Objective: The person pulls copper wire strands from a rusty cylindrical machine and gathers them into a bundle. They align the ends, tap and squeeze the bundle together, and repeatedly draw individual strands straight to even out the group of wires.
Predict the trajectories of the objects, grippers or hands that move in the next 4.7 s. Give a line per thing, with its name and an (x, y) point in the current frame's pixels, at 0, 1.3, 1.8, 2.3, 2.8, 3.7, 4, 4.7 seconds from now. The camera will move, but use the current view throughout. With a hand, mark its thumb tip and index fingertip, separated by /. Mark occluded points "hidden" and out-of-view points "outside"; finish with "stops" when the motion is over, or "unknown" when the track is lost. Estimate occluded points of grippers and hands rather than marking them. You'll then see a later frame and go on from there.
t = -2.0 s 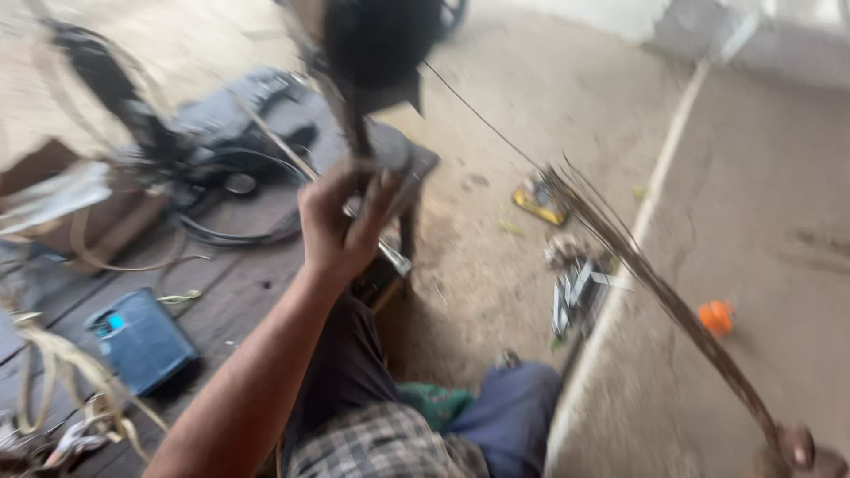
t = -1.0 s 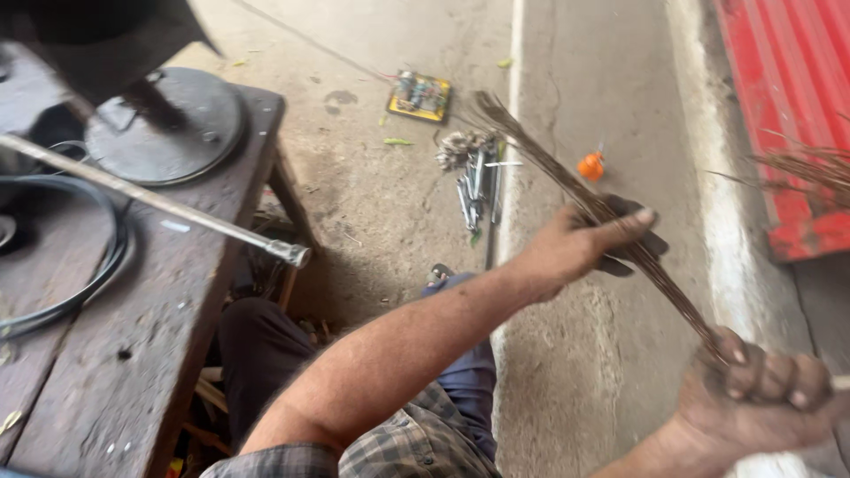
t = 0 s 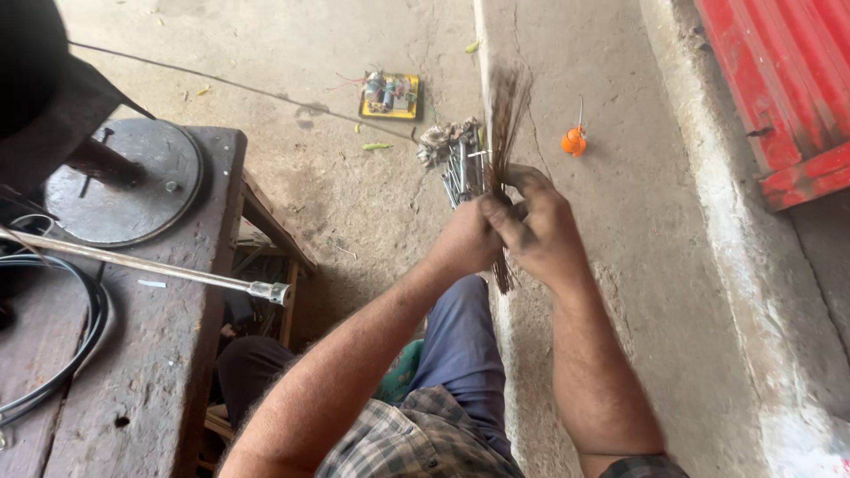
bundle of copper wire strands: (501, 212) (569, 241) (428, 200) (368, 198) (364, 213) (349, 218) (338, 224) (340, 231)
single long copper wire: (246, 89) (333, 130) (335, 138) (306, 155) (263, 159) (256, 181) (274, 197) (278, 182)
left hand: (511, 213)/(508, 223) (351, 142)/(367, 141) (356, 154)/(360, 142) (334, 166)/(339, 162) (303, 175)/(309, 171) (299, 183)/(305, 171) (319, 195)/(319, 190) (308, 201)/(315, 189)
right hand: (486, 200)/(502, 172) (577, 209)/(566, 225) (430, 189)/(415, 200) (370, 196)/(351, 193) (371, 194)/(360, 200) (369, 208)/(359, 216) (347, 217)/(338, 214) (345, 223)/(337, 222)

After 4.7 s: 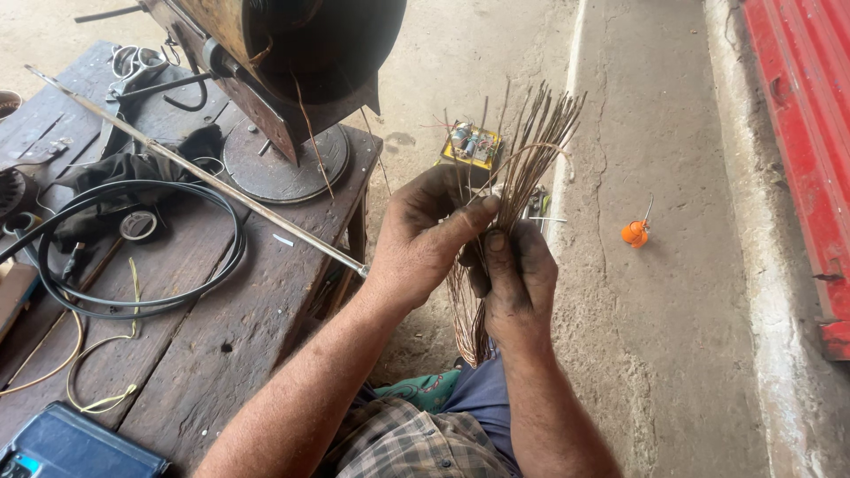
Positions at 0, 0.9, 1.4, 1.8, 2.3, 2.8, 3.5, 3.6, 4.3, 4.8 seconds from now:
bundle of copper wire strands: (494, 239) (491, 239) (491, 241) (486, 242) (483, 243) (479, 249) (487, 255) (486, 257) (483, 257) (479, 255)
single long copper wire: (489, 186) (484, 184) (471, 186) (477, 188) (473, 194) (469, 192) (473, 201) (472, 201) (466, 207) (461, 205)
left hand: (489, 207)/(487, 200) (491, 207)/(485, 214) (480, 202)/(479, 206) (483, 209)/(486, 202) (483, 215)/(483, 210) (480, 216)/(473, 219) (479, 224)/(472, 224) (479, 224)/(472, 222) (473, 226)/(475, 219) (472, 223)/(471, 219)

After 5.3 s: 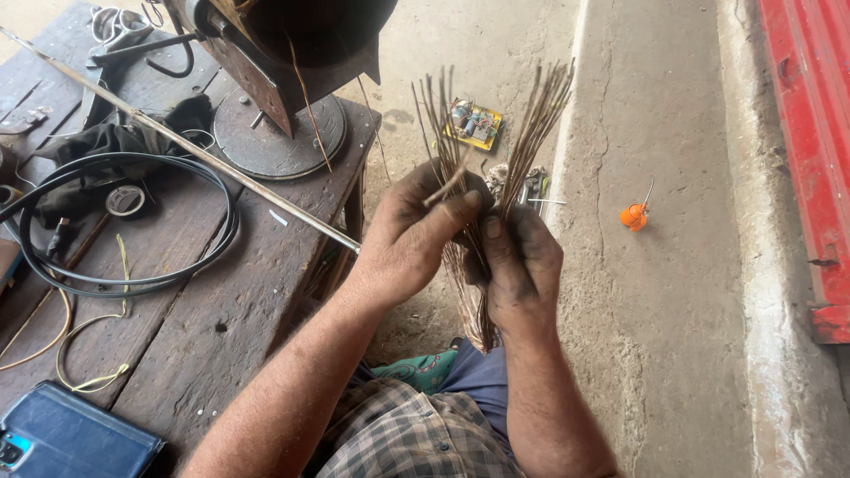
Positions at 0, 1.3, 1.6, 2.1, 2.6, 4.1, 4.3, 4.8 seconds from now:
single long copper wire: (449, 186) (457, 190) (476, 188) (465, 178) (458, 178) (435, 180) (426, 175) (441, 179)
left hand: (472, 200)/(479, 196) (471, 204)/(468, 184) (478, 209)/(478, 185) (481, 196)/(485, 178) (476, 199)/(472, 196) (477, 194)/(471, 189) (471, 195)/(465, 184) (467, 202)/(456, 181)
right hand: (495, 222)/(479, 221) (493, 251)/(493, 247) (488, 252)/(487, 242) (497, 247)/(485, 242) (500, 242)/(489, 238) stops

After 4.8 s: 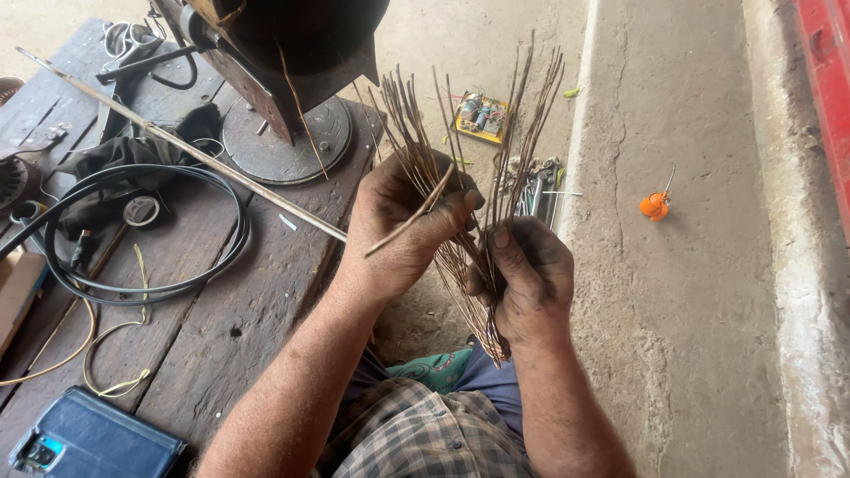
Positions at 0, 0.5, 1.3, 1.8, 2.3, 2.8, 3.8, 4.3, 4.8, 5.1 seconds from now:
bundle of copper wire strands: (470, 246) (466, 246) (464, 240) (463, 243) (459, 244) (458, 244) (449, 238) stops
single long copper wire: (442, 181) (417, 184) (478, 179) (461, 194) (465, 194) (456, 195) (452, 203) (455, 192) (442, 193) (437, 206)
left hand: (470, 203)/(458, 182) (468, 211)/(457, 186) (475, 207)/(471, 189) (484, 204)/(476, 186) (479, 199)/(465, 177) (479, 204)/(469, 188) (475, 211)/(468, 189) (467, 205)/(459, 194) (459, 207)/(459, 190) (463, 215)/(458, 198)
right hand: (507, 237)/(496, 232) (497, 238)/(491, 235) (490, 241)/(486, 234) (496, 245)/(483, 235) (495, 245)/(486, 237) (494, 246)/(485, 240) (477, 243)/(470, 243) (483, 242)/(467, 240) (488, 241)/(470, 237) (492, 239)/(476, 237)

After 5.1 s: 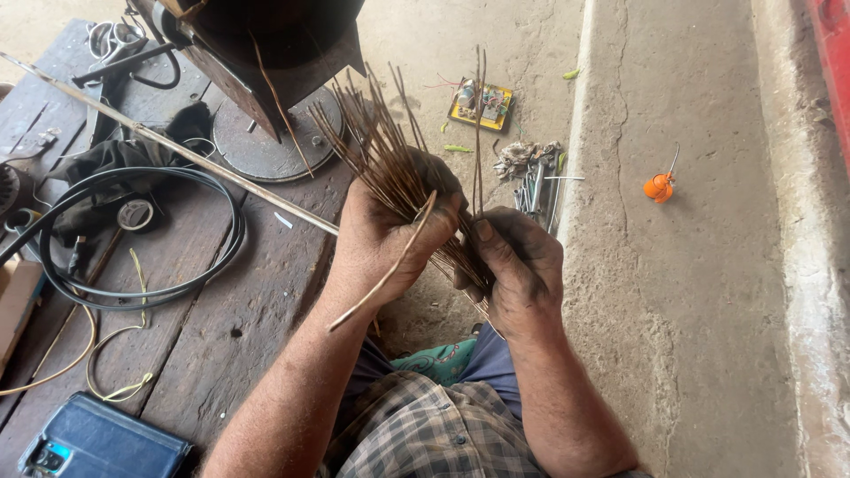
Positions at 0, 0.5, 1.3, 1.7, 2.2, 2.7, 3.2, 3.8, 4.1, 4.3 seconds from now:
bundle of copper wire strands: (444, 236) (449, 236) (447, 235) (438, 226) (331, 308) (336, 307) (516, 284) (595, 312) (520, 346) (520, 340)
single long copper wire: (432, 199) (461, 187) (439, 205) (394, 251) (56, 346) (282, 245) (258, 350) (405, 256) stops
left hand: (457, 207)/(452, 190) (468, 203)/(466, 185) (465, 195)/(465, 188) (451, 187)/(465, 200) (141, 280)/(249, 298) (98, 350)/(223, 295) (310, 332)/(299, 205) (435, 308)/(428, 277) (465, 256)/(464, 240) (453, 245)/(459, 260)
right hand: (488, 231)/(472, 229) (493, 232)/(476, 231) (492, 235)/(474, 227) (467, 254)/(456, 220) (421, 337)/(419, 333) (419, 306)/(421, 300) (524, 303)/(516, 294) (639, 296)/(606, 303) (581, 314)/(558, 318) (585, 302)/(562, 281)

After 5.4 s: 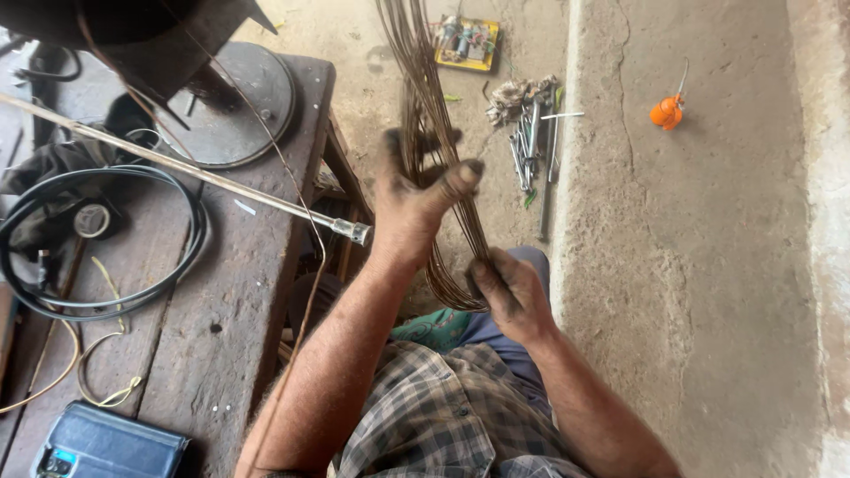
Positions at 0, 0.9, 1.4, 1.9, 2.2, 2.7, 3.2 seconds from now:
bundle of copper wire strands: (462, 219) (444, 212) (427, 221) (418, 209) (448, 250) (418, 213) (484, 167)
left hand: (461, 169)/(423, 135) (408, 148)/(429, 141) (381, 140)/(443, 120) (375, 111)/(394, 106) (414, 148)/(452, 128) (367, 149)/(358, 131) outside
right hand: (483, 267)/(477, 281) (472, 252)/(489, 250) (471, 314)/(464, 293) (471, 296)/(485, 274) (455, 329)/(444, 305) (460, 269)/(479, 259) (502, 198)/(535, 159)

